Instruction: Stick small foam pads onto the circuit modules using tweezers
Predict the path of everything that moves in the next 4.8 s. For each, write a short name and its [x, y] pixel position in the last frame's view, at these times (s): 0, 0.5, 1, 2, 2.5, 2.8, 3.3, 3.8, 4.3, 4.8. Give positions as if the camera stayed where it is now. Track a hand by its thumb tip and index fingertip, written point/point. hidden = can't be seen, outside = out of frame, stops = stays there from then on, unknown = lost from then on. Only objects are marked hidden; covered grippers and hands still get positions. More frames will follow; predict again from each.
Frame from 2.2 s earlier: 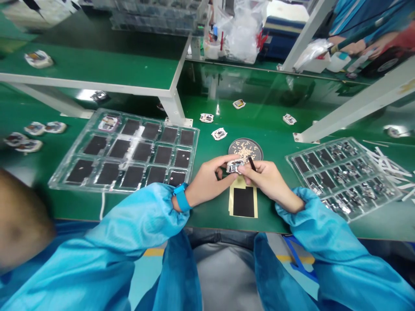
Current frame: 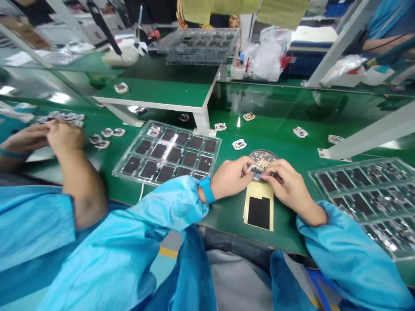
black tweezers: [272, 175] [287, 165] [301, 170] [282, 178] [295, 177] [286, 182] [282, 184] [281, 184] [278, 190] [276, 189]
white module housing: [255, 171] [246, 120] [235, 124] stops
white module housing: [220, 126] hidden hidden [251, 187] stops
small circuit board: [256, 173] [246, 120] [235, 124] stops
left hand: [253, 172]/[256, 166] [233, 121]/[235, 117] [225, 130]/[222, 126] [251, 194]/[259, 183] [255, 185]/[259, 181] [251, 188]/[257, 186] stops
right hand: [265, 177]/[265, 174] [278, 164]/[274, 163] [303, 160]/[288, 171] [273, 185]/[274, 182] [283, 180]/[287, 178] [273, 186]/[275, 184] [269, 188]/[269, 186] [269, 189]/[269, 186] [266, 192]/[264, 190] [264, 193]/[263, 189]

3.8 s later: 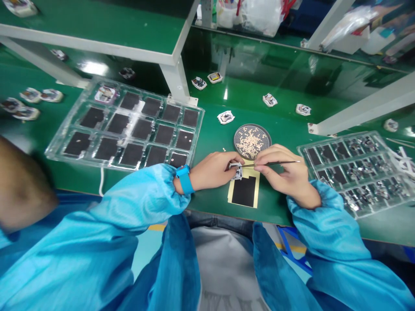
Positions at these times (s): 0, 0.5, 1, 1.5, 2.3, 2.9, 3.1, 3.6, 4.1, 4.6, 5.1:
black tweezers: [271, 163] [267, 170] [265, 169] [271, 162] [303, 167] [379, 167] [396, 156] [266, 146] [259, 147] [259, 146] [260, 144]
white module housing: [236, 171] [237, 170] [237, 170] [238, 170] [242, 169] [237, 164] [237, 164] [235, 151] [238, 148] stops
small circuit board: hidden hidden hidden hidden hidden [362, 172] [368, 160] [245, 150] [239, 149] stops
left hand: [234, 168]/[244, 165] [234, 169]/[244, 165] [233, 169]/[245, 164] [238, 165]/[246, 162] [241, 164]/[247, 158] [246, 163]/[243, 159] [245, 162]/[245, 158] [235, 156]/[242, 143] [239, 162]/[245, 138] [240, 158]/[247, 140] [243, 158]/[244, 140]
right hand: [256, 168]/[257, 166] [254, 173]/[252, 171] [252, 173]/[251, 170] [256, 169]/[258, 166] [305, 165]/[297, 167] [358, 173]/[367, 168] [363, 162]/[370, 154] [252, 151]/[253, 149] [244, 156]/[248, 163] [245, 154]/[249, 161] [246, 152]/[253, 148]

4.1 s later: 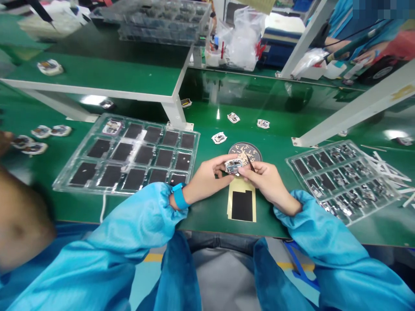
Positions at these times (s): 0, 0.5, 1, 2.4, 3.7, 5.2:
black tweezers: [250, 163] [250, 162] [251, 161] [251, 167] [249, 170] [270, 156]
white module housing: [232, 166] [233, 167] [235, 166] [237, 169] [236, 172] [235, 113]
small circuit board: [233, 167] [234, 167] [236, 167] [237, 171] [236, 172] [235, 113]
left hand: [234, 178]/[238, 156] [235, 174]/[239, 157] [238, 174]/[237, 158] [238, 174]/[241, 163] [235, 174]/[240, 169] unknown
right hand: [238, 172]/[243, 178] [239, 171]/[244, 177] [240, 169]/[245, 164] [232, 173]/[238, 170] [241, 174]/[240, 170] [264, 158]/[258, 164]

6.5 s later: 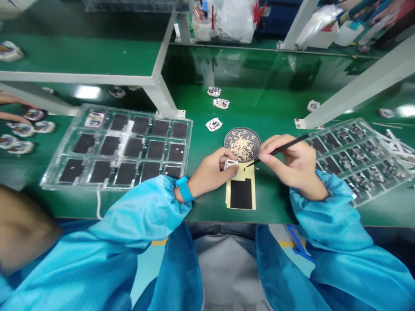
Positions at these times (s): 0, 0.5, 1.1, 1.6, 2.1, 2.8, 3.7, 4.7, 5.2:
black tweezers: [276, 151] [268, 157] [266, 157] [265, 151] [264, 154] [330, 138] [382, 141] [258, 149] [252, 147]
white module housing: [231, 165] [231, 165] [231, 166] [231, 165] [230, 164] [239, 162] [237, 171] [224, 158] [229, 155]
small circuit board: hidden hidden hidden hidden hidden hidden [361, 149] [235, 158] [232, 156]
left hand: [239, 168]/[234, 162] [236, 166]/[234, 160] [236, 165]/[235, 160] [235, 163]/[236, 158] [234, 161]/[234, 157] [234, 160]/[229, 150] [241, 166]/[235, 159] [222, 145]/[232, 148] [235, 161]/[235, 145]
right hand: [260, 161]/[265, 156] [250, 164]/[251, 162] [250, 165]/[250, 161] [250, 157]/[253, 155] [249, 161]/[252, 158] [318, 141]/[303, 148] [359, 150]/[368, 146] [242, 158]/[245, 162] [238, 156]/[240, 163]

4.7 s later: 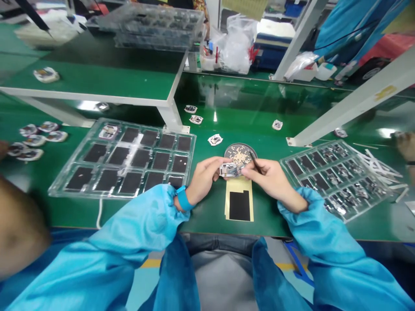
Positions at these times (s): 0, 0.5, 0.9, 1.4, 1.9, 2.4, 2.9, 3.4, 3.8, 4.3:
black tweezers: [255, 162] [250, 161] [250, 161] [249, 161] [249, 160] [256, 158] [245, 169] [256, 156] [245, 168] [243, 167]
left hand: [224, 158]/[232, 161] [235, 173]/[235, 159] [235, 173]/[236, 159] [239, 175]/[239, 163] [236, 172]/[238, 166] [232, 171]/[238, 163] [230, 173]/[237, 167] [231, 173]/[234, 168] [232, 174]/[237, 170] [234, 172]/[237, 170]
right hand: [241, 171]/[244, 174] [237, 169]/[239, 175] [238, 169]/[243, 177] [232, 171]/[236, 166] [230, 169]/[236, 170] [242, 164]/[242, 159] [238, 173]/[236, 169] [246, 161]/[246, 160] [237, 173]/[236, 167] [238, 168]/[238, 167]

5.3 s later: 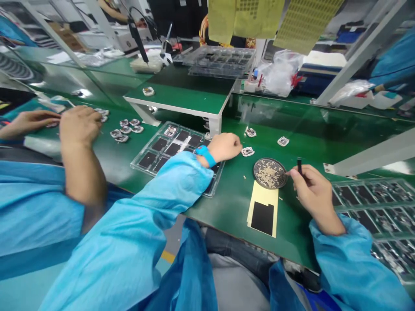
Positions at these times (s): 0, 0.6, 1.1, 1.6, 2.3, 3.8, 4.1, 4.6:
black tweezers: [300, 168] [295, 170] [287, 187] [286, 187] [309, 186] [292, 196] [291, 195] [290, 190]
white module housing: hidden hidden [218, 146] [264, 197] [261, 190] [260, 196] stops
right hand: [292, 172]/[288, 176] [283, 172]/[283, 171] [276, 193]/[277, 190] [274, 194]/[276, 191] [292, 188]/[297, 186] [275, 198]/[273, 195] [273, 198]/[272, 194] [273, 197]/[275, 192]

